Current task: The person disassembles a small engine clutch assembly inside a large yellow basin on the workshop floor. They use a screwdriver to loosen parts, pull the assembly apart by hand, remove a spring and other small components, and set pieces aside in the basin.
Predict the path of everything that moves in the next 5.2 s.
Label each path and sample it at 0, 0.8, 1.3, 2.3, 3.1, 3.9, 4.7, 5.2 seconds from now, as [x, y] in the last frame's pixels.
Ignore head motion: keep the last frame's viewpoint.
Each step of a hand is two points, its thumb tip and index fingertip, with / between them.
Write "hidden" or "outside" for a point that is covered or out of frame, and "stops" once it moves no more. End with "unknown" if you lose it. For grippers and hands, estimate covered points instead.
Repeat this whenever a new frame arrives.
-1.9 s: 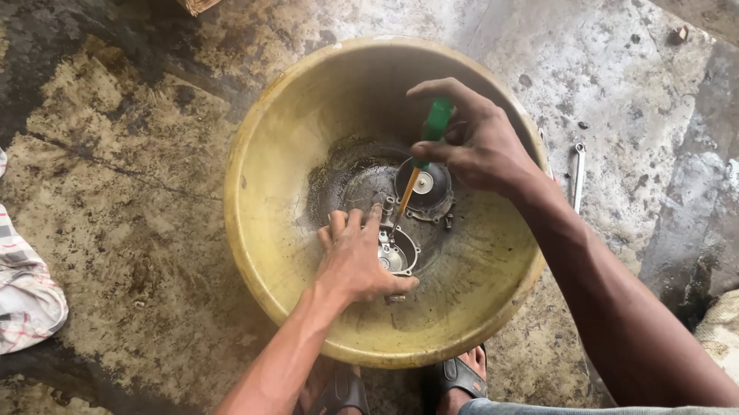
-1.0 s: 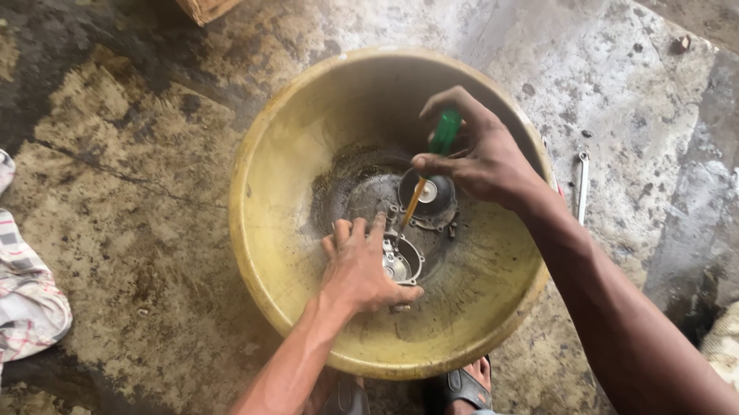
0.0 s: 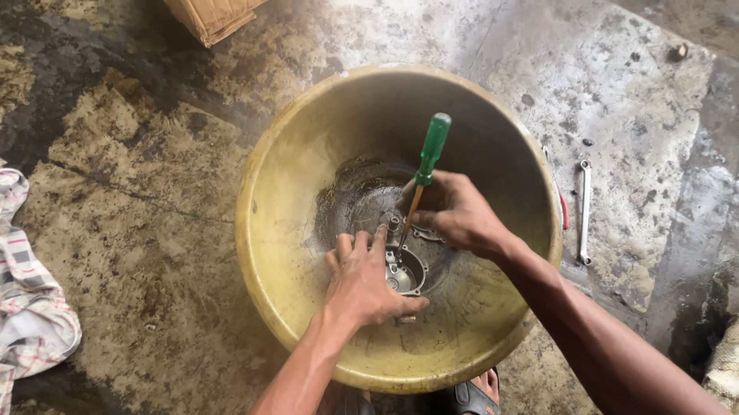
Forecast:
green-handled screwdriver: [424, 176] [426, 177] [420, 184] [430, 180] [426, 182] [425, 177] [423, 172] [409, 186]
round cast-metal housing: [402, 272] [404, 274] [406, 273] [405, 276] [411, 300] [409, 283] stops
left hand: [423, 313]/[376, 232] [421, 312]/[376, 231] [425, 312]/[377, 232] [424, 315]/[378, 235] [432, 334]/[381, 262] [428, 318]/[381, 254] [428, 319]/[375, 247] [431, 319]/[375, 248]
right hand: [410, 218]/[404, 200] [408, 225]/[405, 202] [411, 233]/[404, 210] [409, 233]/[413, 205] [412, 236]/[409, 210] [411, 231]/[410, 208] [409, 231]/[405, 212] [413, 239]/[415, 211]

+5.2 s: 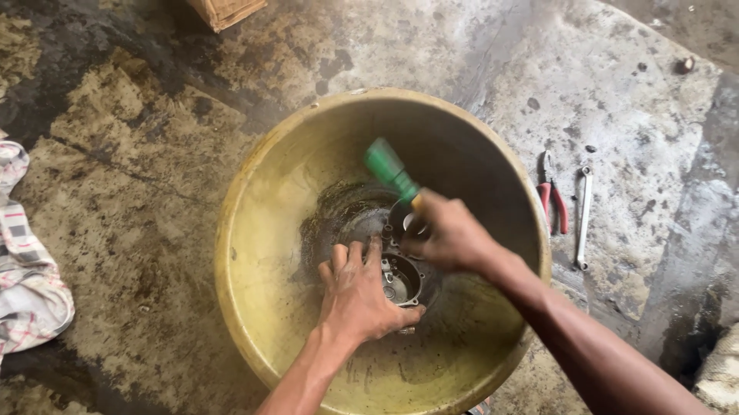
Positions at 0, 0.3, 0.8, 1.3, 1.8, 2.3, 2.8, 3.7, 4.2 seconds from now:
green-handled screwdriver: [408, 190] [383, 230] [385, 231] [383, 245] [394, 238] [385, 244] [386, 244] [453, 191] [418, 202]
left hand: [417, 321]/[370, 246] [418, 319]/[375, 247] [419, 321]/[375, 247] [421, 322]/[378, 258] [420, 323]/[375, 253] [422, 322]/[378, 261] [421, 324]/[379, 261] [422, 334]/[377, 240] [413, 330]/[375, 246]
right hand: [407, 243]/[412, 215] [412, 266]/[407, 242] [402, 266]/[407, 244] [404, 260]/[406, 250] [399, 271]/[413, 248] [406, 279]/[401, 250] [404, 278]/[407, 253] [442, 208]/[436, 204] [399, 230]/[393, 225]

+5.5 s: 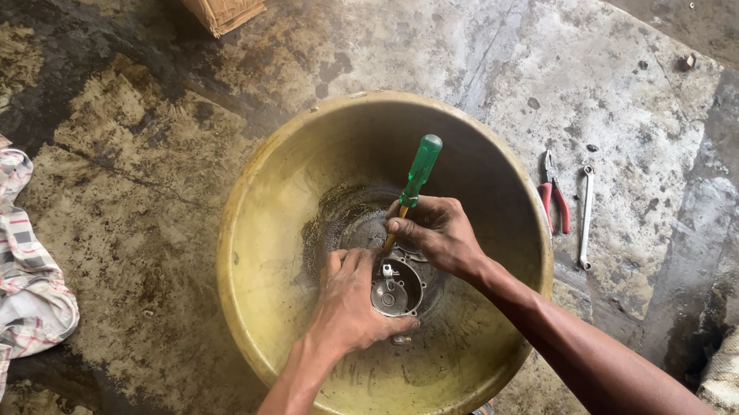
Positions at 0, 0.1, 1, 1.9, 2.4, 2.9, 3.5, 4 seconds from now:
green-handled screwdriver: [408, 199] [405, 205] [396, 214] [397, 211] [385, 229] [389, 201] [388, 206] [392, 201]
left hand: [412, 330]/[370, 257] [410, 319]/[375, 255] [391, 263]/[380, 252] [418, 337]/[374, 257] [416, 333]/[383, 263] [413, 333]/[381, 261] [415, 329]/[382, 257] [404, 338]/[377, 262]
right hand: [390, 226]/[388, 221] [388, 232]/[385, 225] [417, 147]/[395, 160] [411, 142]/[392, 158] [398, 144]/[386, 174] [421, 131]/[405, 163] [423, 149]/[412, 186] [387, 184]/[389, 146]

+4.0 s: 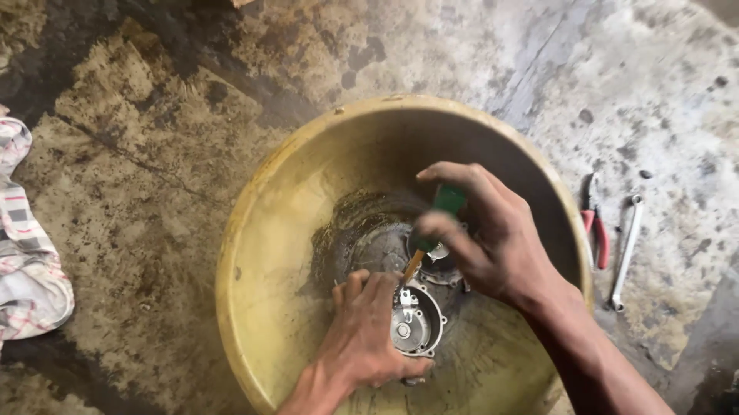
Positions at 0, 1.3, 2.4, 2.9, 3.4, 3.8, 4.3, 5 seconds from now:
green-handled screwdriver: [425, 242] [422, 264] [427, 254] stops
left hand: [423, 375]/[399, 284] [427, 378]/[398, 276] [433, 372]/[395, 270] stops
right hand: [421, 221]/[427, 175] [450, 231]/[423, 181] [449, 229]/[425, 182] [440, 226]/[423, 187] [441, 240]/[426, 190] [436, 229]/[421, 179] [456, 219]/[427, 179] [449, 218]/[427, 179]

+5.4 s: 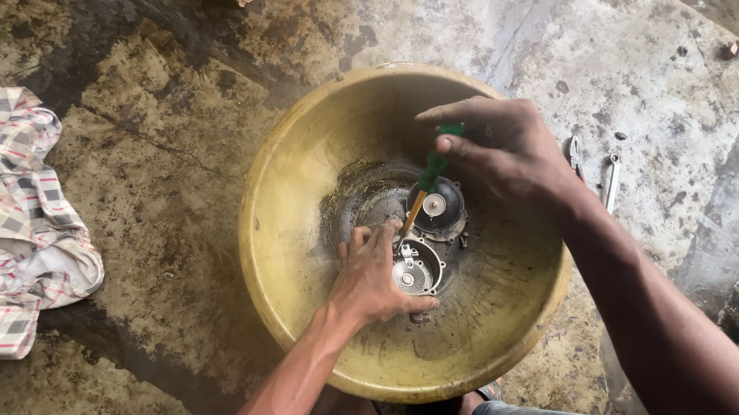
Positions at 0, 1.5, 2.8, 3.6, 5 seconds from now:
green-handled screwdriver: [426, 184] [426, 180] [416, 189] [432, 207] [596, 259]
left hand: [431, 313]/[395, 224] [432, 317]/[396, 226] [432, 319]/[396, 227] [436, 315]/[391, 222] [410, 252]/[398, 230]
right hand: [440, 150]/[424, 123] [450, 157]/[425, 122] [432, 170]/[416, 136] [405, 207]/[398, 197] [504, 198]/[512, 190]

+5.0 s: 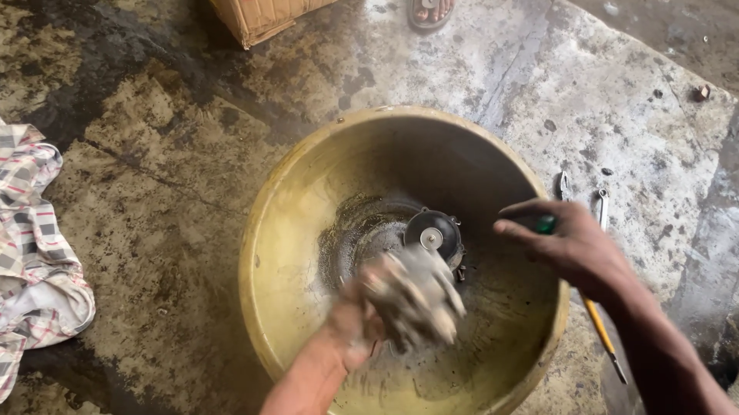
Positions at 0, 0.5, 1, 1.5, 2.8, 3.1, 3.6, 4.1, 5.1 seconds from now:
green-handled screwdriver: [580, 290] [559, 288] [640, 288] [557, 358] stops
round cast-metal housing: [412, 297] [394, 283] [408, 293] [418, 286] [446, 307] [404, 247] [379, 263] [377, 266] [401, 314]
left hand: [408, 287]/[393, 264] [356, 257]/[394, 259] [437, 320]/[369, 262] [375, 294]/[370, 311] [461, 302]/[450, 295] [398, 293]/[406, 290] [387, 302]/[372, 285] [394, 299]/[349, 255] [423, 357]/[382, 278]
right hand: [492, 234]/[499, 226] [482, 235]/[488, 225] [593, 219]/[615, 216] [562, 249]/[567, 247] [566, 255]/[571, 252] [567, 259]/[569, 256] [565, 251]/[573, 246] [572, 247]/[581, 242] [558, 229]/[559, 219]

